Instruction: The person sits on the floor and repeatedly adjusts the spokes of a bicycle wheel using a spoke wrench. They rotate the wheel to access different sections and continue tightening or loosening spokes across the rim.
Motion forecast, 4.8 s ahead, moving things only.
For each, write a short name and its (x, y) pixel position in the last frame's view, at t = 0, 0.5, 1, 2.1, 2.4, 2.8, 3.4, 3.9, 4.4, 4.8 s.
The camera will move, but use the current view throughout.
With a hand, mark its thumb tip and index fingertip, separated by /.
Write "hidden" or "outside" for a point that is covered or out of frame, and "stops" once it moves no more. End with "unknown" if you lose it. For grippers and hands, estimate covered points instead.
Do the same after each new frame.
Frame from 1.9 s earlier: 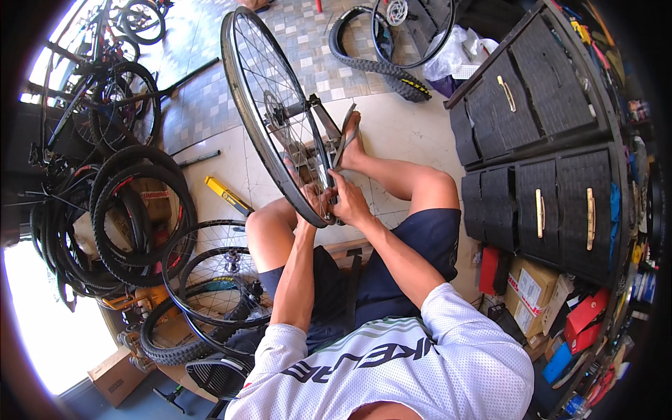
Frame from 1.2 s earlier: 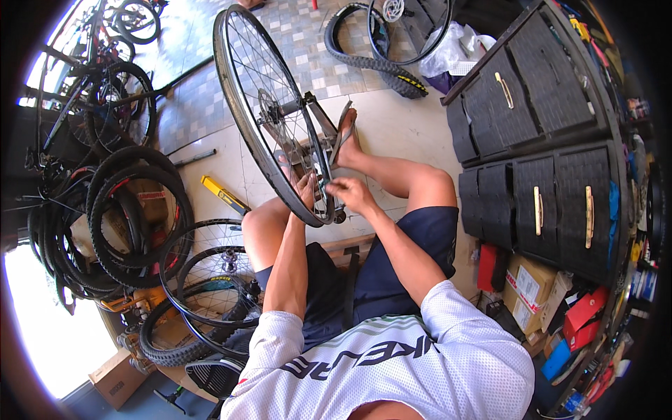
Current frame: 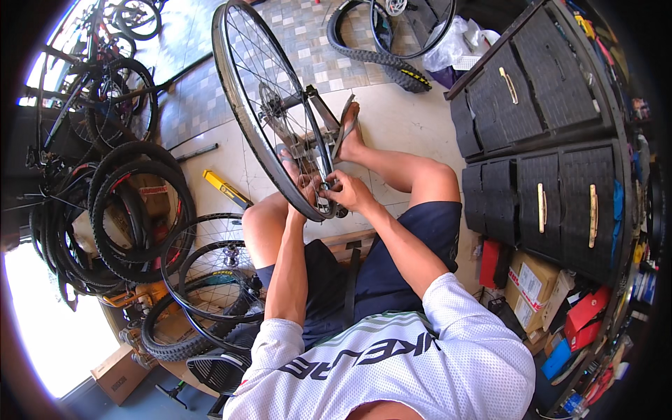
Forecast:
left hand: (319, 173)/(318, 174) (322, 174)/(321, 177) (327, 180)/(314, 176) (332, 177)/(321, 167) (329, 181)/(319, 174) (330, 179)/(320, 180) (326, 178)/(319, 174) (331, 180)/(315, 172) (320, 167)/(319, 168) (320, 175)/(321, 167)
right hand: (327, 190)/(332, 184) (327, 188)/(333, 180) (333, 189)/(333, 175) (329, 190)/(336, 164) (326, 192)/(334, 166) (327, 193)/(334, 169) (327, 189)/(332, 167) (330, 192)/(336, 166) (333, 188)/(336, 171) (328, 187)/(331, 188)

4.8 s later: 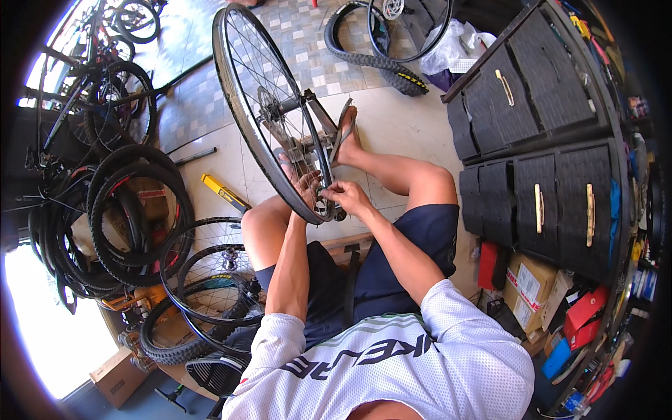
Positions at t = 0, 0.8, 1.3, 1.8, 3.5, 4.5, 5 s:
left hand: (318, 178)/(318, 171) (318, 179)/(320, 179) (329, 183)/(318, 188) (327, 179)/(317, 179) (329, 181)/(319, 180) (325, 176)/(316, 177) (308, 169)/(313, 168)
right hand: (326, 190)/(329, 191) (328, 189)/(335, 187) (325, 195)/(330, 177) (325, 198)/(326, 171) (327, 198)/(330, 169) (327, 195)/(330, 172) (323, 194)/(321, 191)

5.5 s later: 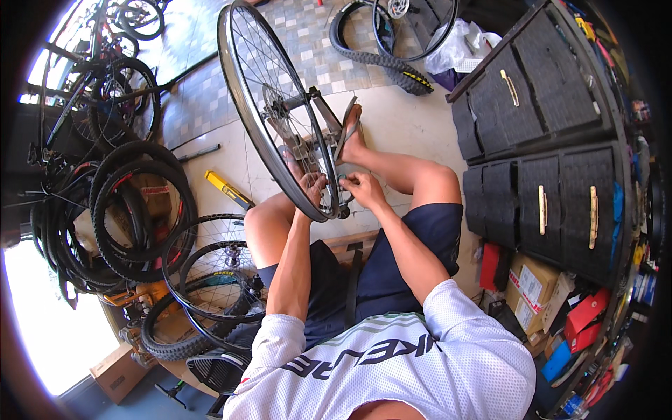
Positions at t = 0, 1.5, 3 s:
small spoke wrench: (350, 182) (329, 185) (329, 186)
right hand: (339, 181)/(345, 180) (329, 191)/(331, 176) (327, 197)/(327, 174)

